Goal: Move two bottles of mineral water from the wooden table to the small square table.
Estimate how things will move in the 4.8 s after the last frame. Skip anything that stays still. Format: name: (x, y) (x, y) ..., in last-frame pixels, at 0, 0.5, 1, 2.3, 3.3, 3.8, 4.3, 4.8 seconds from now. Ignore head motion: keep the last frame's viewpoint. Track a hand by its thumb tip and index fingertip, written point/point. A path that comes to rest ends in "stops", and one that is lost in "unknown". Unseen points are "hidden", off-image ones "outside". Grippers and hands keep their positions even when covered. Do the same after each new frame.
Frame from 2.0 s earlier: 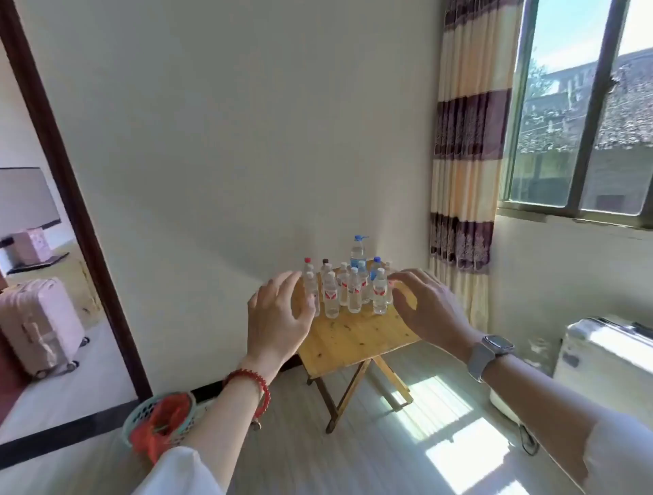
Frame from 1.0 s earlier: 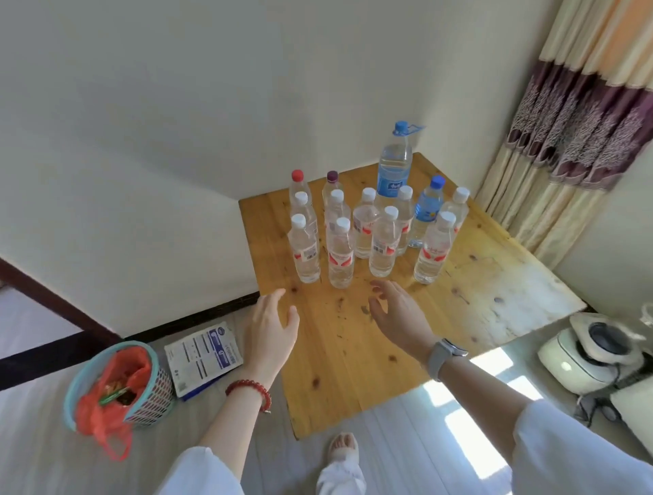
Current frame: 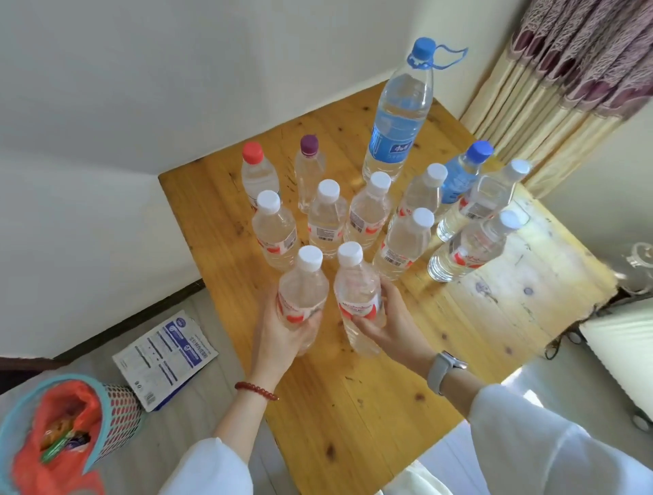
white-capped water bottle with red label: (302, 293) (531, 421) outside hidden hidden hidden hidden hidden
white-capped water bottle with red label: (358, 297) (576, 461) outside hidden hidden hidden hidden hidden
left hand: (323, 313)/(294, 281) (556, 446)/(512, 395) outside unknown
right hand: (350, 316)/(369, 276) (563, 468)/(587, 434) outside unknown

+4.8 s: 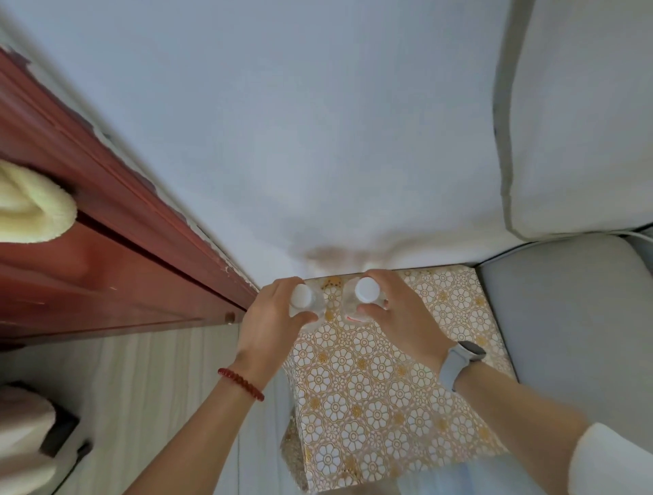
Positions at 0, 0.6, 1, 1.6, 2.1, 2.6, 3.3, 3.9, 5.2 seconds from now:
white-capped water bottle with red label: (306, 304) (308, 274) stops
white-capped water bottle with red label: (361, 300) (340, 274) (340, 273) (348, 267) stops
left hand: (313, 311)/(302, 283) (311, 283)/(300, 251) (311, 284)/(298, 244) (221, 399)/(198, 368) unknown
right hand: (358, 301)/(360, 274) (338, 272)/(340, 247) (339, 271)/(345, 243) (298, 379)/(290, 355) unknown

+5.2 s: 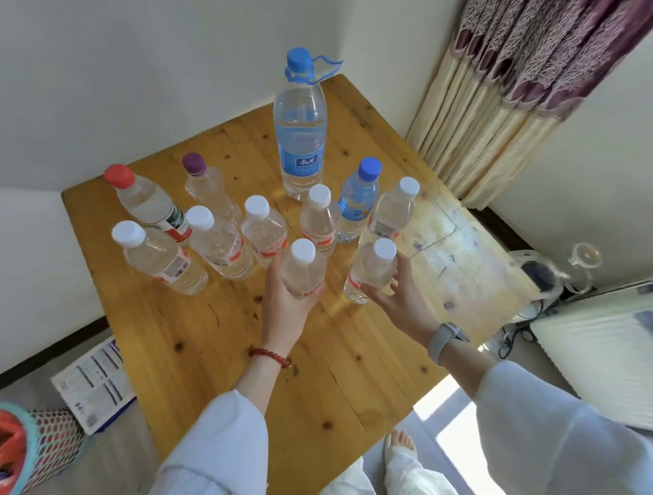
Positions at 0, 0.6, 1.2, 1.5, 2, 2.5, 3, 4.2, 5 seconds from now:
white-capped water bottle with red label: (302, 269) (497, 401) outside hidden hidden hidden hidden hidden hidden
white-capped water bottle with red label: (370, 272) (570, 478) outside hidden hidden hidden hidden hidden hidden
left hand: (326, 281)/(289, 246) (536, 425)/(502, 356) outside unknown
right hand: (359, 285)/(383, 251) (574, 481)/(596, 446) outside unknown

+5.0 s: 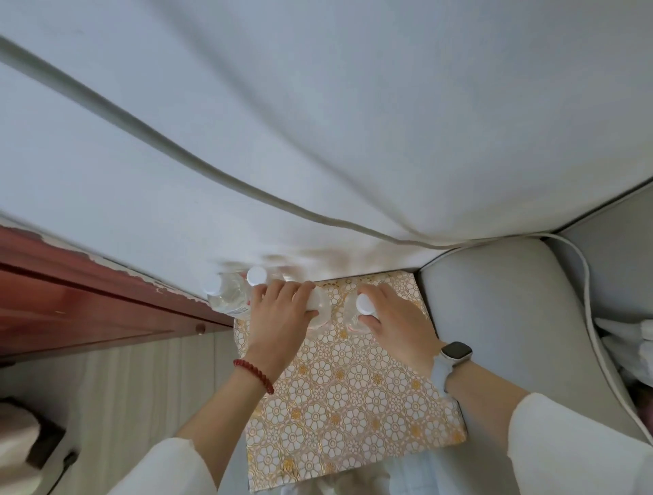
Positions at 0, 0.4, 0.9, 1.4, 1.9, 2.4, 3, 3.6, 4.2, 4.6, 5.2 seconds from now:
white-capped water bottle with red label: (314, 307) (308, 285) stops
white-capped water bottle with red label: (360, 310) (336, 281) (340, 275) stops
left hand: (310, 314)/(304, 290) (300, 292)/(293, 268) (299, 285)/(295, 260) (301, 296)/(295, 263) (134, 459)/(113, 428) unknown
right hand: (360, 311)/(357, 287) (336, 282)/(333, 261) (328, 286)/(352, 255) (327, 287)/(348, 256) (197, 419)/(200, 400) unknown

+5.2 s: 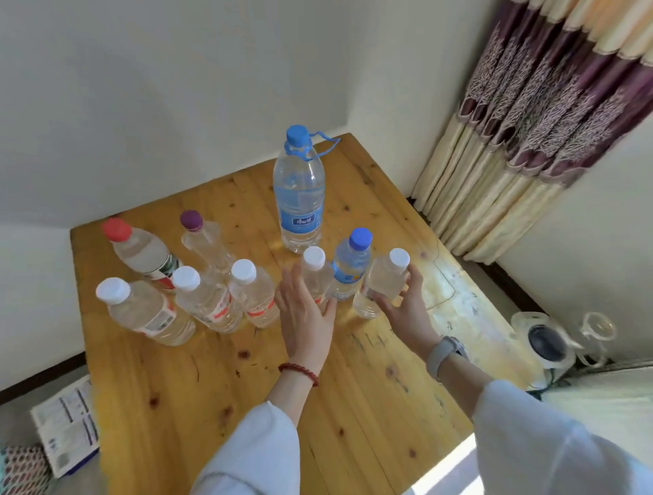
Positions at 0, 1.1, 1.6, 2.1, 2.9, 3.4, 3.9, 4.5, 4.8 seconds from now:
white-capped water bottle with red label: (315, 277) outside hidden hidden hidden hidden hidden hidden hidden
white-capped water bottle with red label: (382, 283) outside hidden hidden hidden hidden hidden hidden hidden
left hand: (334, 297)/(296, 263) outside/(574, 451) unknown
right hand: (371, 291)/(403, 261) outside unknown

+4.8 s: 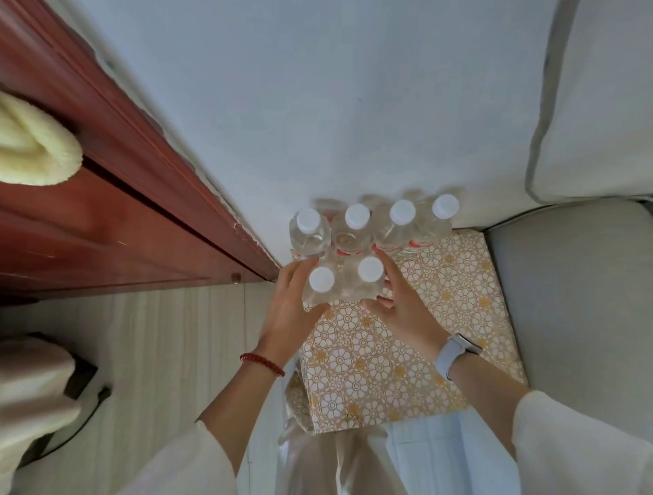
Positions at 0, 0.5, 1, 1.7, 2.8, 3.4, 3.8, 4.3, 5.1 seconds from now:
white-capped water bottle with red label: (321, 286) (318, 275) (320, 271) (300, 315) hidden hidden hidden hidden hidden
white-capped water bottle with red label: (363, 280) (363, 274) (361, 270) (355, 313) hidden hidden hidden hidden hidden
left hand: (329, 306)/(315, 257) (326, 294)/(315, 255) (327, 292)/(314, 252) (194, 399)/(181, 375) unknown
right hand: (360, 299)/(372, 247) (355, 281)/(358, 254) (351, 278)/(359, 247) (272, 377)/(264, 356) unknown

